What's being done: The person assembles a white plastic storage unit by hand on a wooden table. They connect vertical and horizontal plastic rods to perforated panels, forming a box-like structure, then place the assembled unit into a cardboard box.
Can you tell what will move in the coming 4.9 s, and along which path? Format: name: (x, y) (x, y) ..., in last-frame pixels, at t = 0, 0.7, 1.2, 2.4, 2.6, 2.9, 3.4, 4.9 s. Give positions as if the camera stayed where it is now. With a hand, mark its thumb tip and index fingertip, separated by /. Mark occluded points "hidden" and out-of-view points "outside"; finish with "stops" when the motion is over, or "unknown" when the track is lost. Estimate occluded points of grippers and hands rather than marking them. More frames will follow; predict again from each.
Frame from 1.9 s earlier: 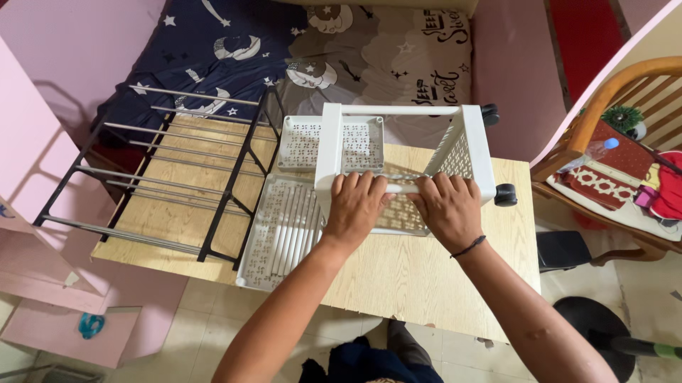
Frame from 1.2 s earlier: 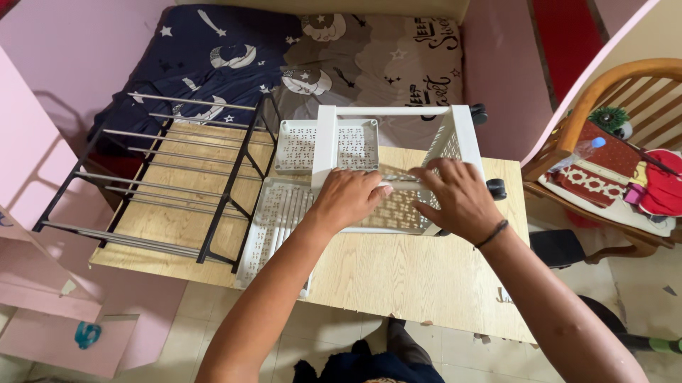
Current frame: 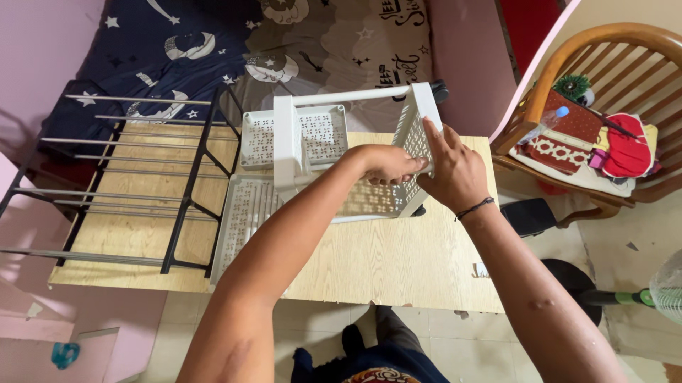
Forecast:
left hand: (426, 162)/(402, 183) (424, 169)/(408, 171) (430, 160)/(401, 183) (426, 158)/(402, 179) (429, 155)/(402, 178) (420, 169)/(407, 170) (421, 169)/(408, 166) (422, 167)/(400, 176)

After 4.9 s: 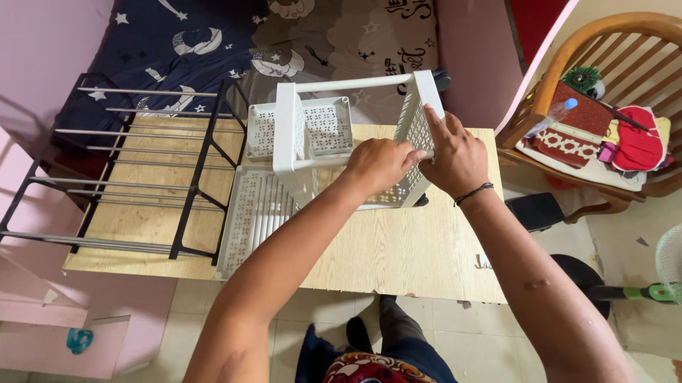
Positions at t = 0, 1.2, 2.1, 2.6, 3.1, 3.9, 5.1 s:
white plastic rod: (360, 160) (367, 163) (374, 162) (374, 162) (375, 163) (376, 164) (376, 169)
left hand: (422, 154)/(400, 165) (409, 158)/(399, 144) (304, 117)/(285, 103) stops
right hand: (423, 157)/(430, 103) (408, 170)/(416, 133) (360, 167)/(371, 163) (357, 165)/(368, 167) (334, 172)/(349, 162) (333, 169)/(344, 160) (330, 175)/(337, 159)

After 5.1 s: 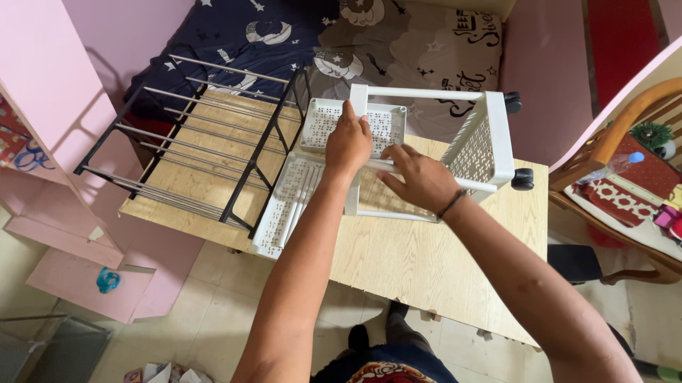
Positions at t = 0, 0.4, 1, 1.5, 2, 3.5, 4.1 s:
white plastic rod: (428, 177) (427, 174) (428, 185) (427, 225) (388, 275) (307, 212) hidden
left hand: (364, 118)/(345, 99) (362, 118)/(343, 99) (363, 117)/(344, 99) (365, 119)/(343, 102) (355, 256)/(352, 248) (287, 233)/(284, 223) (286, 234)/(287, 224)
right hand: (382, 175)/(391, 161) (383, 175)/(389, 163) (389, 179)/(391, 172) (409, 213)/(410, 214) (388, 251)/(382, 241) (309, 210)/(294, 188) (306, 216)/(301, 194)

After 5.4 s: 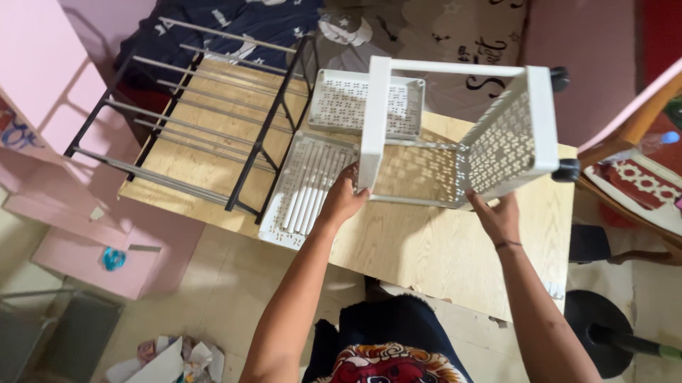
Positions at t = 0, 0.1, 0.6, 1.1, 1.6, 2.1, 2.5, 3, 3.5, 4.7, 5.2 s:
white plastic wheeled cart frame: (453, 136) (453, 138) (465, 176) (464, 197) (459, 193) (457, 188) (456, 183) stops
white plastic rod: (458, 68) (458, 68) (468, 95) (461, 269) (453, 258) (452, 249) stops
left hand: (369, 190)/(360, 166) (374, 187)/(367, 169) (394, 216)/(377, 210) (394, 200)/(374, 184) (391, 188)/(376, 175) (390, 185)/(369, 177) (390, 186)/(372, 188) stops
right hand: (470, 195)/(486, 181) (471, 187)/(483, 181) (506, 212)/(526, 221) (511, 204)/(526, 216) (504, 192)/(518, 208) (460, 221)/(477, 194) (420, 251)/(440, 250) (419, 239)/(445, 256) (396, 248)/(409, 241) (394, 248)/(404, 239) (393, 240)/(413, 253)

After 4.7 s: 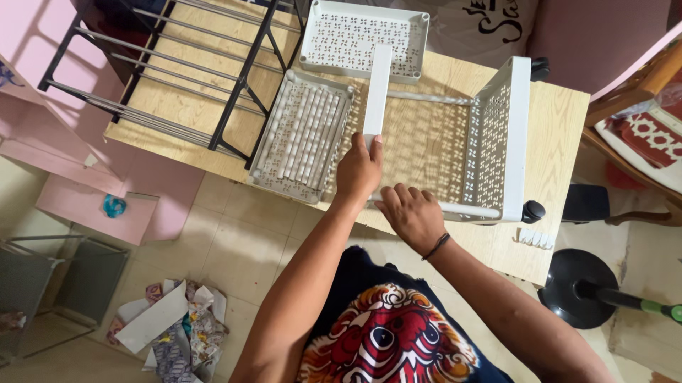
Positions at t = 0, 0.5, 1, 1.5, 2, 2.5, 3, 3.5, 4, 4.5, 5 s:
right hand: (377, 203)/(388, 195) (377, 195)/(399, 210) (382, 206)/(389, 192) (378, 191)/(404, 207) (380, 199)/(392, 193) (380, 201)/(399, 202) (378, 191)/(397, 210) (383, 207)/(392, 192) (379, 190)/(408, 208) (388, 204)/(391, 192) (384, 198)/(400, 204)

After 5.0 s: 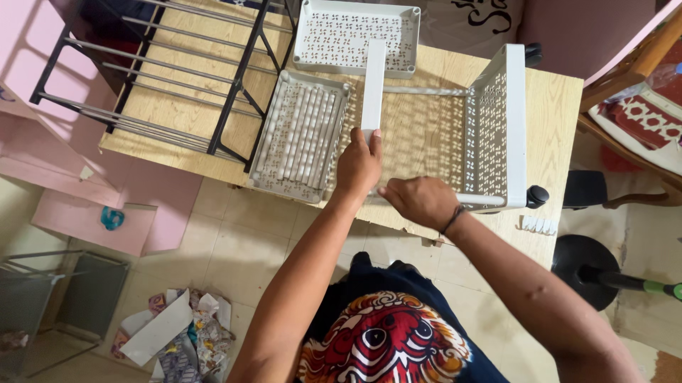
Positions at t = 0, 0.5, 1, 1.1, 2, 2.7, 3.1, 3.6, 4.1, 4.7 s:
right hand: (385, 194)/(401, 199) (381, 187)/(394, 200) (381, 195)/(395, 190) (382, 196)/(398, 192) (388, 201)/(393, 184) (379, 182)/(401, 205) (385, 194)/(394, 187) (385, 196)/(401, 194) (380, 179)/(403, 200) (381, 193)/(391, 185)

